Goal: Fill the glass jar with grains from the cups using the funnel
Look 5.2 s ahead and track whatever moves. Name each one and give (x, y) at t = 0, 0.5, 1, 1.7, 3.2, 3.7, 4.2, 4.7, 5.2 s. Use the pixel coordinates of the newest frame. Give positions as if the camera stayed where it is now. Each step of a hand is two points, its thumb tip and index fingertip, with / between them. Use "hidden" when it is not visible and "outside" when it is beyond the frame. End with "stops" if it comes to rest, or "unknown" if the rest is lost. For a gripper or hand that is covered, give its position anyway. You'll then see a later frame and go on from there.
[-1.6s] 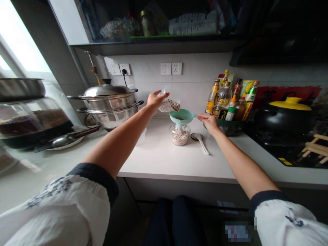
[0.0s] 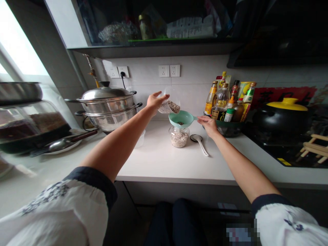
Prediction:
left hand: (169, 96)/(161, 92) (171, 99)/(163, 92) (172, 101)/(164, 93) (173, 103)/(164, 94) (170, 98)/(160, 92) stops

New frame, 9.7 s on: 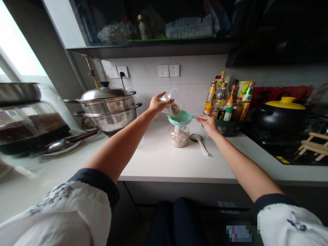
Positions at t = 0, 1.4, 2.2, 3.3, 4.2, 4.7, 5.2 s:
left hand: (174, 101)/(165, 92) (174, 105)/(167, 94) (169, 98)/(159, 94) (165, 94)/(157, 93) stops

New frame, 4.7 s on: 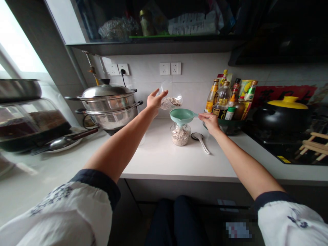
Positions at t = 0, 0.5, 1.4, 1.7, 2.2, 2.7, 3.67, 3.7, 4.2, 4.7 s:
clear plastic cup of grains: (171, 96) (172, 97) (171, 96) (172, 97) (174, 101) (173, 104) (175, 106) (175, 106) (172, 103) (165, 104)
left hand: (168, 91)/(159, 89) (168, 91)/(159, 89) (168, 91)/(159, 89) (169, 93)/(161, 90) (174, 98)/(166, 91) (177, 104)/(169, 93) (178, 107)/(171, 95) (178, 107)/(171, 95) (171, 100)/(162, 95) (157, 97)/(154, 101)
right hand: (198, 116)/(198, 114) (196, 116)/(195, 115) (193, 115)/(193, 114) (194, 116)/(195, 115) (197, 119)/(197, 117) (197, 119)/(196, 118) (195, 119)/(195, 118) (195, 119)/(195, 118) (195, 119)/(195, 118) (194, 122)/(194, 116)

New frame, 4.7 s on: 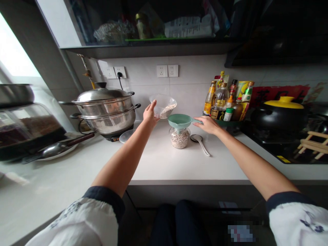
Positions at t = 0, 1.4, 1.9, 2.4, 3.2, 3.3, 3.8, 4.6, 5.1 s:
clear plastic cup of grains: (163, 107) (162, 101) (165, 102) (166, 102) (162, 102) (161, 101) stops
green funnel: (179, 122) (181, 119) (180, 118) (180, 121) (178, 118) (178, 117) (177, 115) stops
left hand: (155, 99)/(152, 103) (154, 99)/(153, 98) (156, 99)/(152, 96) (157, 100)/(155, 98) (154, 99)/(151, 98) (154, 99)/(151, 99) stops
right hand: (194, 124)/(192, 118) (194, 118)/(191, 116) (193, 119)/(190, 116) (193, 121)/(190, 118) (190, 118)/(187, 115) (189, 117)/(186, 114) (188, 115)/(185, 113) stops

